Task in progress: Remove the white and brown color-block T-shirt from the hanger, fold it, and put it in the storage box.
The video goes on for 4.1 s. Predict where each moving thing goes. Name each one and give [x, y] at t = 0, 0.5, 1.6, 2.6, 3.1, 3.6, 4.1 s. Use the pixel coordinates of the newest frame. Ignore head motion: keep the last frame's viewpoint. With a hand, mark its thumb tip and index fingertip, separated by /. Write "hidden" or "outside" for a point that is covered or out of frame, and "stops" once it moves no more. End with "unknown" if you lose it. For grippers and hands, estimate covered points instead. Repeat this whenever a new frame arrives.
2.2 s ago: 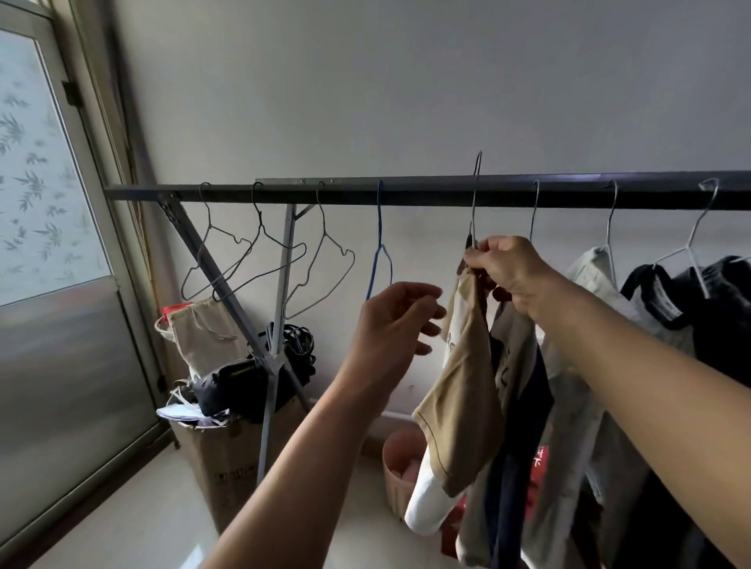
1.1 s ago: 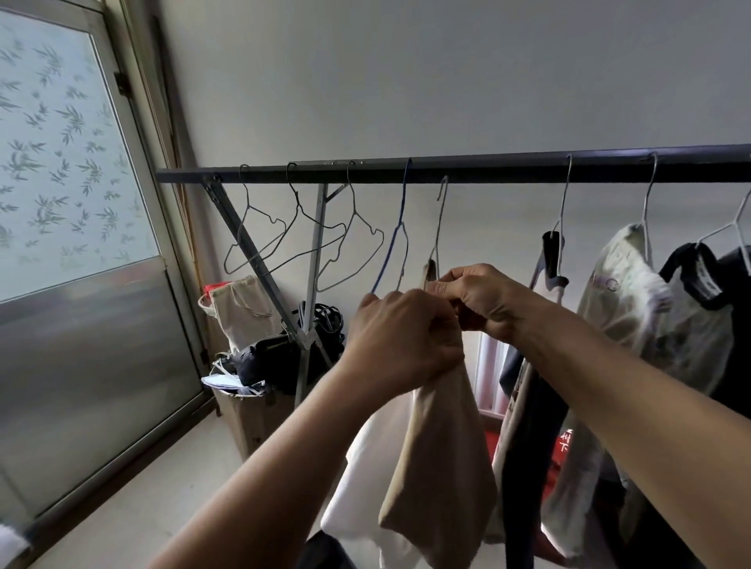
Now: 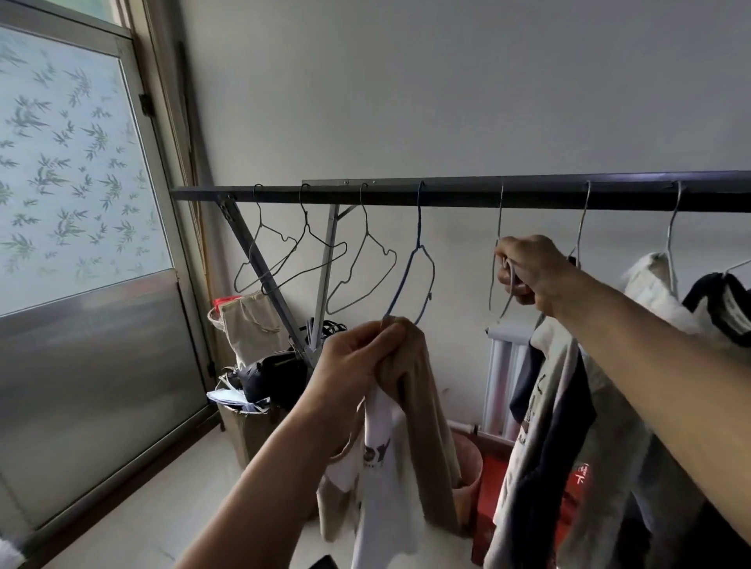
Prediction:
white and brown T-shirt: [393, 446] [369, 446] [252, 449] [213, 461] [232, 495] [234, 504] [215, 493]
white wire hanger: [502, 270] [466, 282] stops
left hand: [402, 330]/[415, 332] [361, 325]/[379, 310] [189, 333]/[177, 348] [88, 297]/[84, 317] [107, 330]/[128, 343] [83, 351]/[119, 360] [105, 339]/[122, 365]
right hand: [500, 253]/[506, 259] [356, 321]/[356, 307] [358, 306]/[352, 319] [307, 275]/[304, 284] [277, 315]/[299, 306] [309, 292]/[301, 303] [298, 295]/[292, 313]

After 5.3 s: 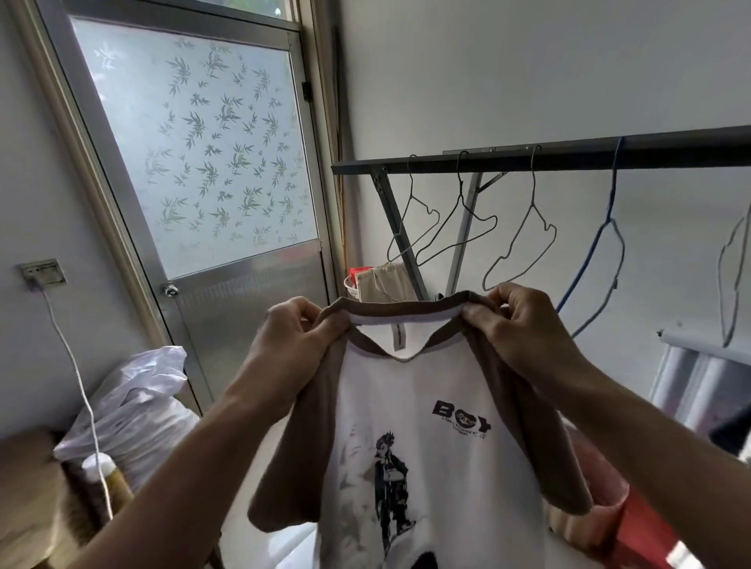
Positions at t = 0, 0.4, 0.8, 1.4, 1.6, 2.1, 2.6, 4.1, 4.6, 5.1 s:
white and brown T-shirt: [422, 452] [431, 460] [440, 475] [411, 424] [389, 434] [358, 415] [355, 409] [381, 452] [408, 453] [402, 447]
left hand: [349, 308]/[336, 323] [403, 300]/[398, 331] [380, 288]/[424, 325] [410, 292]/[391, 313] [409, 278]/[383, 306] [363, 302]/[357, 286] [370, 245]/[374, 256] [346, 337]/[352, 325] [335, 344]/[366, 341] [360, 363]/[374, 379]
right hand: [464, 299]/[471, 312] [407, 308]/[428, 332] [390, 308]/[406, 334] [417, 298]/[411, 302] [438, 340]/[423, 325] [456, 321]/[445, 327] [411, 311]/[408, 301] [422, 385]/[412, 374] [421, 328]/[418, 327] [437, 360]/[416, 377]

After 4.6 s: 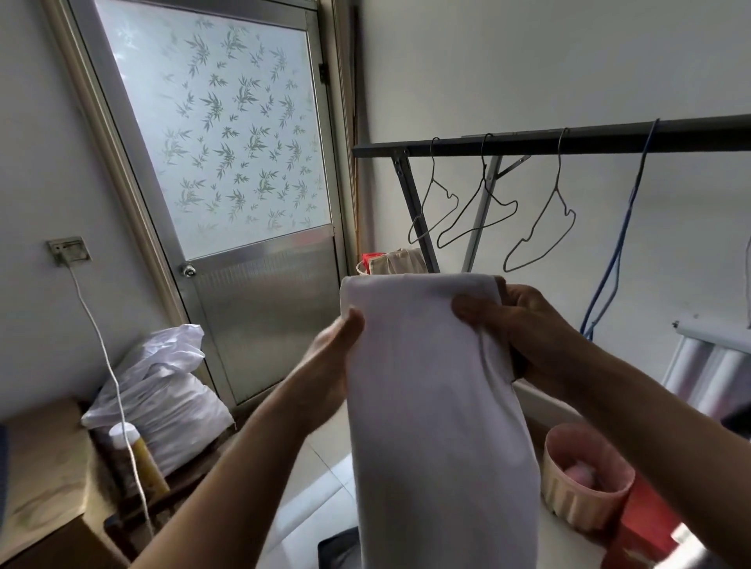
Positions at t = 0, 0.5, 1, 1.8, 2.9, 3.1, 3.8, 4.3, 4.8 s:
white and brown T-shirt: [437, 417] [429, 413] [433, 391] [345, 382] [355, 415] [360, 425] [377, 491] [406, 560] [391, 552]
left hand: [372, 311]/[394, 315] [390, 334]/[401, 351] [354, 343]/[368, 363] [326, 370]/[347, 375] [332, 392]/[352, 410] [334, 400]/[350, 419] [373, 495]/[362, 483] [397, 561]/[388, 548] outside/[372, 558]
right hand: [452, 301]/[447, 301] [467, 330]/[442, 350] [455, 314]/[445, 323] [379, 371]/[364, 378] [361, 386]/[351, 407] [367, 403]/[365, 406] [384, 486]/[386, 482] [419, 551]/[420, 554] [410, 553]/[417, 547]

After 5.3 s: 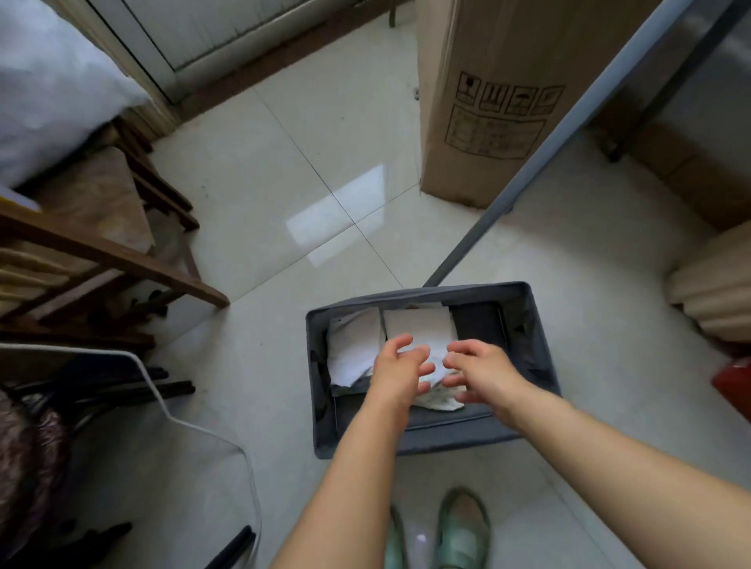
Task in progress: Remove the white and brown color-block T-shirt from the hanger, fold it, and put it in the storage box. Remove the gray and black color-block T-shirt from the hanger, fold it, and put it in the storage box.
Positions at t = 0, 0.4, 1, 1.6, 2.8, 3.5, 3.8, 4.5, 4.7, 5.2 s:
left hand: [427, 350]/[416, 337] [528, 353]/[513, 325] unknown
right hand: [449, 359]/[445, 349] [558, 364]/[534, 342] unknown

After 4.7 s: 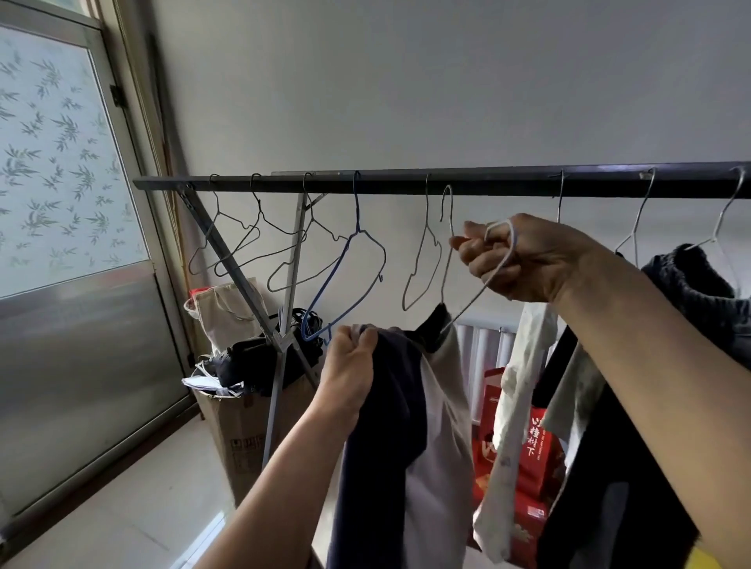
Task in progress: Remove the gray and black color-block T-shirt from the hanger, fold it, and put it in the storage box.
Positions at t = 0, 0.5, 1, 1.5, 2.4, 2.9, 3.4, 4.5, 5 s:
gray and black T-shirt: [405, 446] [370, 450] [368, 436] [365, 446] [337, 451] [323, 464] [277, 477] [301, 456] [295, 470]
white wire hanger: [469, 270] [465, 281] [494, 244] [464, 255] stops
left hand: [371, 329]/[371, 340] [361, 343]/[361, 347] [338, 322]/[347, 331] [344, 328]/[348, 330] [290, 388]/[285, 389] [240, 345]/[256, 338] [185, 359]/[199, 358] [203, 358]/[200, 374] [202, 321]/[205, 367]
right hand: [463, 233]/[458, 240] [462, 244]/[444, 266] [489, 243]/[483, 243] [412, 245]/[419, 240] [314, 315]/[310, 334] [293, 354]/[321, 357] [375, 350]/[361, 344] [367, 316]/[354, 321] [346, 316]/[350, 337]

